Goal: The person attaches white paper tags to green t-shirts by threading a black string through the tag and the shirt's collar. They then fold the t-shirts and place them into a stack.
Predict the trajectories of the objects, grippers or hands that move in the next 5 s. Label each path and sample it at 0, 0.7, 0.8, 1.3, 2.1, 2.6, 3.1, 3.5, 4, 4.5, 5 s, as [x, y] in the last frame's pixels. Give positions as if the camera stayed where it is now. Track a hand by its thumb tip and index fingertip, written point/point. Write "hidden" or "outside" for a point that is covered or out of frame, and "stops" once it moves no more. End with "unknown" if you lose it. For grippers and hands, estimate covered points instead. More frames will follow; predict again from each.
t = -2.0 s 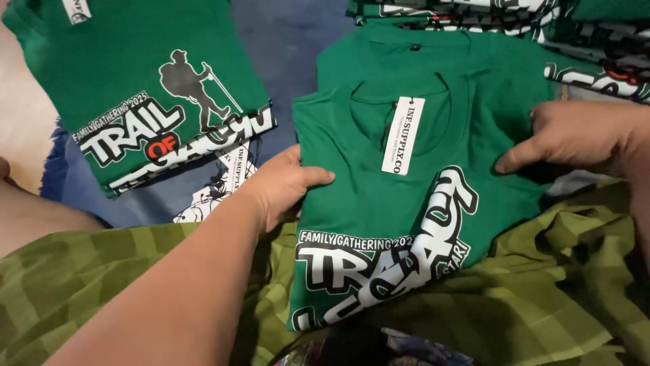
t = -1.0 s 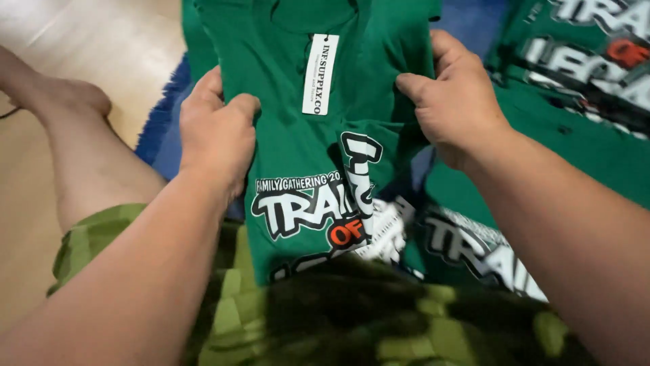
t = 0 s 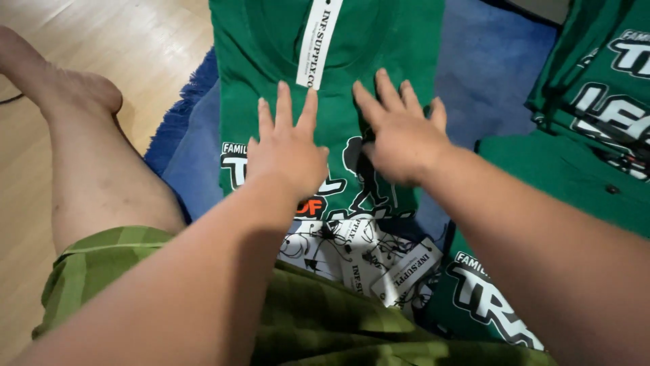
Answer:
white paper tag with black string: [414, 268] [414, 268] [420, 270] [572, 322] outside outside outside outside outside outside outside
left hand: [319, 152]/[309, 90] [401, 288]/[397, 240] [400, 285]/[398, 244] [522, 310]/[527, 304] [593, 336]/[570, 335] [581, 323]/[571, 311] [544, 333]/[545, 336] [544, 330]/[540, 325] [499, 309]/[506, 305] [579, 309]/[580, 299] outside/[571, 340]
right hand: [370, 150]/[361, 85] [441, 301]/[439, 253] [447, 317]/[445, 264] [538, 326]/[557, 264] [592, 322]/[567, 308] [613, 339]/[579, 296] [589, 343]/[550, 325] outside outside [613, 326]/[595, 307] outside

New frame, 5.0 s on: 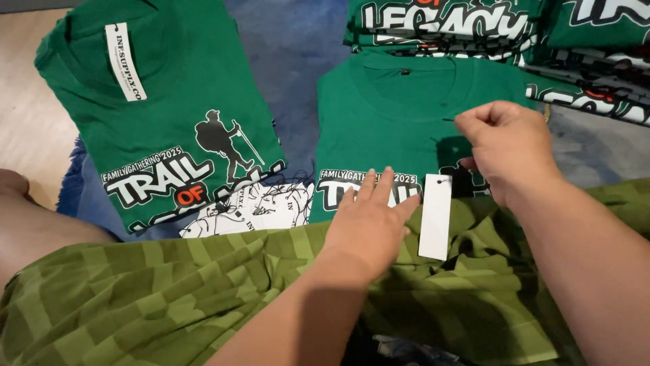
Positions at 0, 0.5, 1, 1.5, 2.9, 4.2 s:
white paper tag with black string: [436, 217] [436, 221] [435, 202] [437, 173] [398, 188] [405, 192]
green printed t-shirt: [416, 145] [416, 145] [416, 145] [417, 139] [376, 210] [378, 212]
left hand: [402, 230]/[411, 196] [387, 229]/[406, 183] [393, 214]/[397, 211] [400, 182]/[404, 184] [365, 153]/[368, 145] [367, 154]/[370, 145]
right hand: [462, 118]/[463, 129] [456, 123]/[457, 132] [468, 114]/[465, 122] [476, 113]/[473, 120] [395, 152]/[393, 150] [396, 153]/[395, 155]

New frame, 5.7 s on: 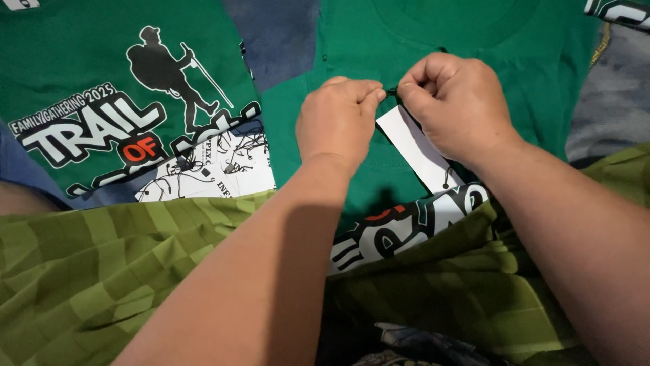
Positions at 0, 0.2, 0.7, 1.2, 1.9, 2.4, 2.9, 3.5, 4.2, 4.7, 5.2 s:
left hand: [374, 94]/[375, 93] [374, 93]/[376, 93] [382, 100]/[385, 94] [379, 100]/[379, 94] [375, 98]/[379, 91] [372, 101]/[375, 101] [373, 105]/[376, 108] [376, 103]/[380, 115] [367, 95]/[379, 101] [381, 98]/[382, 106] [372, 97]/[380, 99]
right hand: [408, 90]/[407, 98] [409, 89]/[407, 97] [414, 92]/[411, 99] [411, 96]/[410, 103] [401, 103]/[400, 97] [399, 98]/[394, 91] [401, 101]/[395, 101] [402, 98]/[395, 101] [407, 96]/[403, 103] [403, 94]/[403, 100] [409, 95]/[403, 102]

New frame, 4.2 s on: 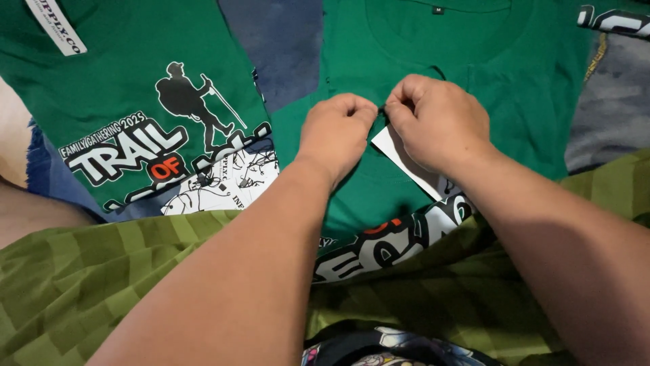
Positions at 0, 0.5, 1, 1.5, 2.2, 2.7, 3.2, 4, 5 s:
left hand: [361, 109]/[373, 114] [374, 112]/[376, 119] [366, 111]/[374, 112] [369, 110]/[372, 116] [369, 114]/[375, 118] [368, 105]/[371, 108] [366, 103]/[368, 106] [373, 99]/[371, 102] [366, 105]/[371, 110]
right hand: [399, 109]/[396, 116] [394, 107]/[396, 113] [400, 108]/[396, 114] [394, 109]/[387, 105] [393, 110]/[390, 114] [395, 102]/[395, 112] [397, 108]/[391, 107] [394, 108]/[385, 104] [393, 101]/[395, 114]

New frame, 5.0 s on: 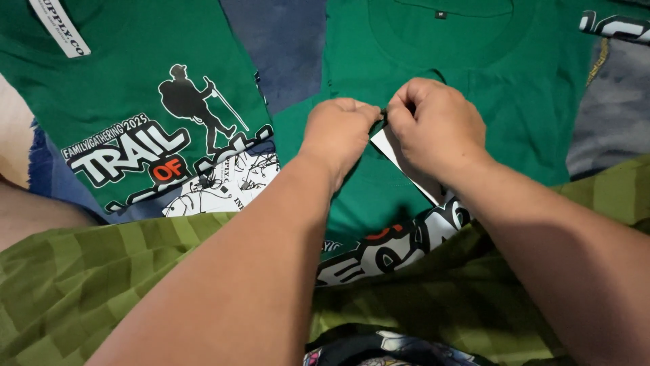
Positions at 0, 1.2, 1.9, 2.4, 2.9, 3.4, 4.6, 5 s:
left hand: [369, 110]/[375, 115] [371, 116]/[372, 118] [368, 107]/[375, 114] [376, 112]/[374, 117] [381, 119]/[378, 120] [372, 109]/[374, 114] [373, 108]/[377, 113] [371, 104]/[374, 110]

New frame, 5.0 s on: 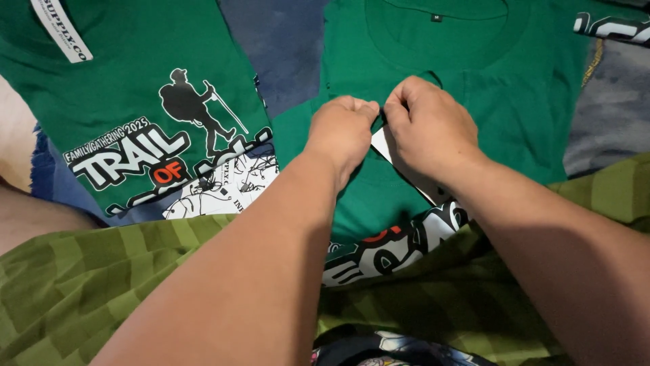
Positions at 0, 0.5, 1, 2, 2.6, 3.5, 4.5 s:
white paper tag with black string: [406, 167] [408, 167] [410, 168] [417, 169] [416, 168] [415, 167] [357, 119]
left hand: [370, 105]/[372, 111] [374, 103]/[371, 107] [364, 102]/[373, 116] [369, 110]/[371, 118] [366, 111]/[371, 129] [351, 105]/[359, 106] [312, 132]/[276, 125]
right hand: [396, 105]/[394, 117] [396, 108]/[394, 118] [394, 112]/[395, 121] [383, 114]/[387, 121] [386, 112]/[391, 123] [383, 113]/[383, 120] [447, 133]/[481, 81]

